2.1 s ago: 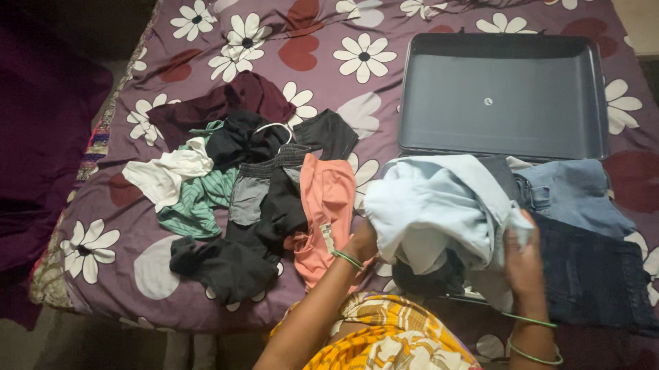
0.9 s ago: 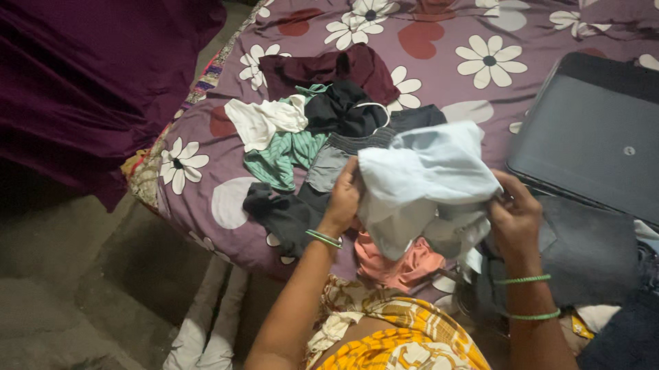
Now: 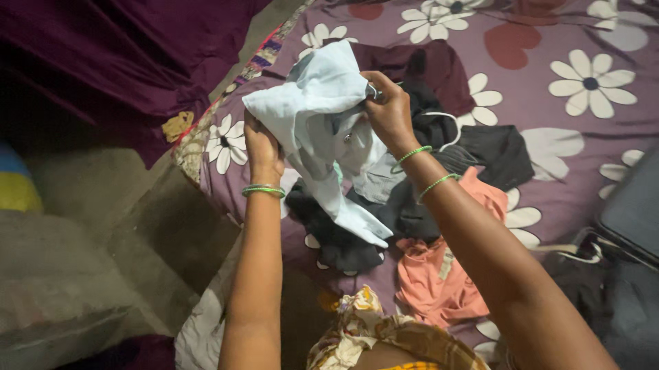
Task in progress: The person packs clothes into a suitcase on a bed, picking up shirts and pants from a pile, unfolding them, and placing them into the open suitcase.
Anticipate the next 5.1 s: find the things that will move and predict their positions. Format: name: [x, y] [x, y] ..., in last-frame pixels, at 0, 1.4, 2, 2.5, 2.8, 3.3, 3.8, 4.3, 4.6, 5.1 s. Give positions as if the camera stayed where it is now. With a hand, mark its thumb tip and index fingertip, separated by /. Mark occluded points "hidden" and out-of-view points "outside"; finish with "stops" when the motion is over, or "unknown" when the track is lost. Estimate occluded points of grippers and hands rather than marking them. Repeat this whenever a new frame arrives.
light blue shirt: [319, 118] [309, 162] [305, 174] stops
dark grey drawstring shorts: [582, 293] [582, 293] [582, 293] [582, 293] [582, 293] [582, 293] [582, 293] [582, 293] [582, 293] [556, 312]
left hand: [258, 108]/[267, 97] [295, 178]/[293, 170] [322, 224]/[320, 206] [392, 251]/[395, 223] [441, 276]/[457, 251] [531, 335]/[565, 325] outside/[582, 366] [505, 348]/[523, 335] [505, 348]/[522, 337] [501, 344]/[518, 331]
right hand: [366, 100]/[360, 76] [332, 145]/[320, 133] [380, 215]/[369, 206] [412, 252]/[405, 233] [456, 283]/[457, 260] [516, 341]/[528, 323] outside outside outside [541, 317]/[549, 306]

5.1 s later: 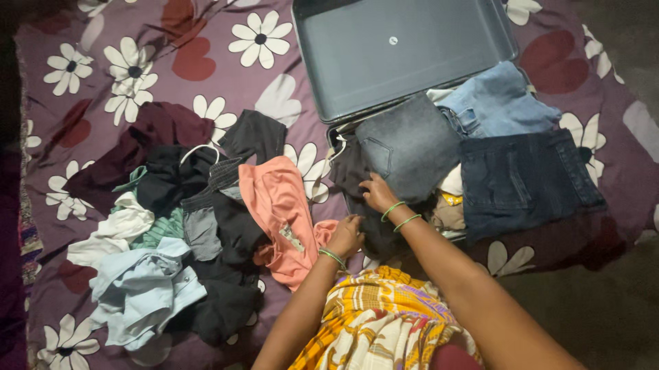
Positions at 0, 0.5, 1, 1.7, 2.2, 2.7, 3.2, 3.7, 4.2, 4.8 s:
dark grey drawstring shorts: [358, 185] [360, 186] [362, 195] [386, 204] [389, 204] [379, 204] [405, 170] [424, 164] [393, 203] [399, 205]
left hand: [362, 234]/[362, 216] [360, 225]/[351, 198] [344, 210]/[330, 197] [362, 209]/[360, 177] [385, 236]/[395, 205] [387, 253]/[402, 228] [375, 221]/[390, 206] [370, 206]/[368, 191] [390, 213]/[394, 190] [366, 197]/[371, 179]
right hand: [364, 193]/[360, 183] [378, 196]/[375, 194] [394, 218]/[389, 217] [406, 263]/[393, 258] [418, 172]/[414, 165] [367, 191]/[373, 163] [435, 97]/[436, 89] [468, 93]/[473, 82] [412, 250]/[390, 228] [458, 215]/[438, 193]

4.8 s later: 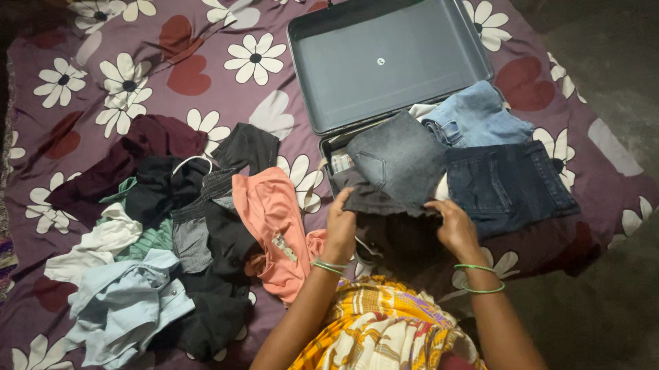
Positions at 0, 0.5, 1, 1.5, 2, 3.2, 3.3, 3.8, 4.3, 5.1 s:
dark grey drawstring shorts: [391, 214] [394, 196] [379, 147] [397, 72] [388, 163] [395, 169] [395, 170] [393, 175] [394, 179] [392, 181]
left hand: [360, 206]/[365, 189] [330, 171]/[328, 148] [285, 95]/[281, 74] [302, 63]/[289, 21] [313, 216]/[316, 192] [387, 246]/[390, 224] [388, 244]/[387, 221] [362, 220]/[349, 211] [359, 238]/[357, 211] [374, 251]/[374, 230]
right hand: [447, 225]/[427, 204] [468, 192]/[451, 167] [473, 84]/[473, 70] [545, 15]/outside [458, 211]/[434, 196] [387, 246]/[386, 212] [400, 238]/[385, 215] [395, 249]/[375, 234] [398, 255]/[377, 245] [416, 187]/[426, 180]

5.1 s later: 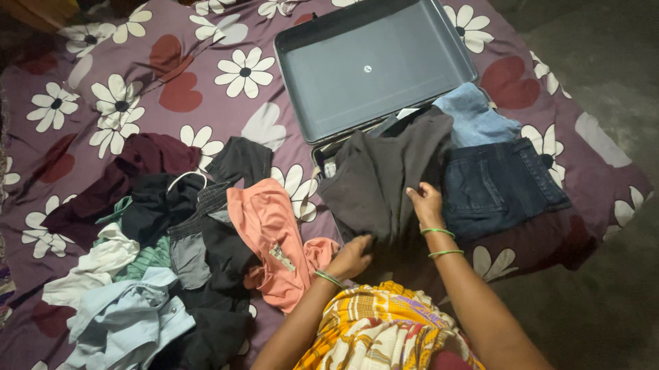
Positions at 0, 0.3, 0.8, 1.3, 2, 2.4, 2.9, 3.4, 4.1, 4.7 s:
dark grey drawstring shorts: [383, 185] [378, 190] [372, 213] [370, 212] [366, 216] [368, 221] [362, 218] [373, 210] [376, 188] [392, 214]
left hand: [369, 256]/[368, 235] [364, 229]/[352, 219] [357, 241]/[346, 218] [355, 244]/[354, 217] [367, 243]/[365, 216] [353, 216]/[355, 207] [339, 215]/[348, 210] [372, 217]/[372, 205] [356, 189]/[357, 177] [376, 210]/[369, 204]
right hand: [407, 189]/[416, 182] [389, 211]/[397, 201] [365, 275]/[365, 266] [386, 189]/[386, 179] [383, 219]/[380, 203] [386, 220]/[384, 203] [378, 222]/[368, 204] [384, 171]/[382, 160] [396, 220]/[383, 218] [417, 227]/[405, 221]

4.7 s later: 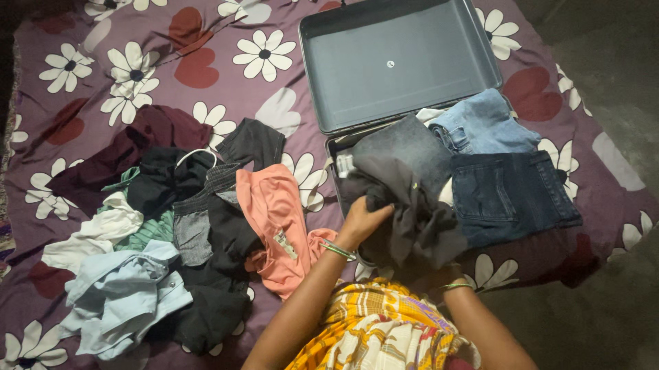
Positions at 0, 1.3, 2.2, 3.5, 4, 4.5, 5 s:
dark grey drawstring shorts: [404, 214] [408, 228] [371, 221] [321, 217] [276, 176] [218, 131] [185, 102]
left hand: [391, 207]/[384, 201] [368, 215]/[371, 200] [314, 222]/[309, 201] [276, 239]/[271, 217] [236, 198]/[226, 174] [189, 159]/[174, 136] [157, 122]/[141, 103]
right hand: [426, 229]/[414, 222] [440, 213]/[432, 204] [431, 223]/[421, 201] [356, 194]/[345, 183] [302, 146]/[293, 133] [227, 94]/[222, 82] [202, 72]/[181, 56]

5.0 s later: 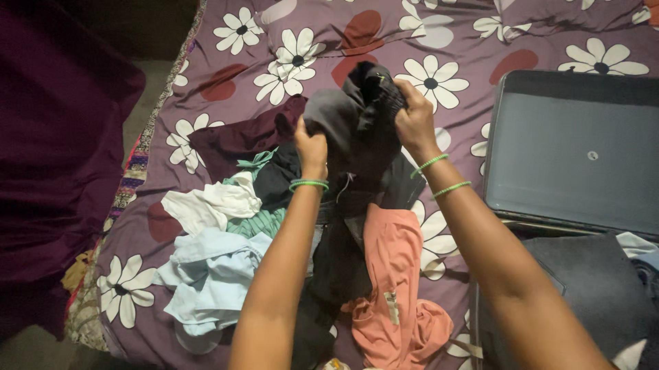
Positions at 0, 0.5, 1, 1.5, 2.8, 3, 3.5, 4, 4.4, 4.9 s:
dark grey drawstring shorts: [355, 121] [340, 103] [354, 156] [349, 149] [354, 153] stops
left hand: [320, 132]/[313, 107] [315, 119]/[305, 95] [332, 176]/[335, 168] [328, 146]/[330, 140] [376, 244]/[365, 222] [405, 274]/[398, 250] [482, 346]/[488, 333] [502, 347]/[507, 330] [494, 359]/[498, 341] [486, 357]/[490, 340]
right hand: [403, 107]/[391, 82] [376, 95]/[371, 76] [380, 171]/[370, 160] [380, 154]/[372, 134] [400, 261]/[400, 234] [419, 292]/[424, 264] [487, 364]/[492, 338] [548, 367]/[557, 348] outside/[524, 356] outside/[516, 360]

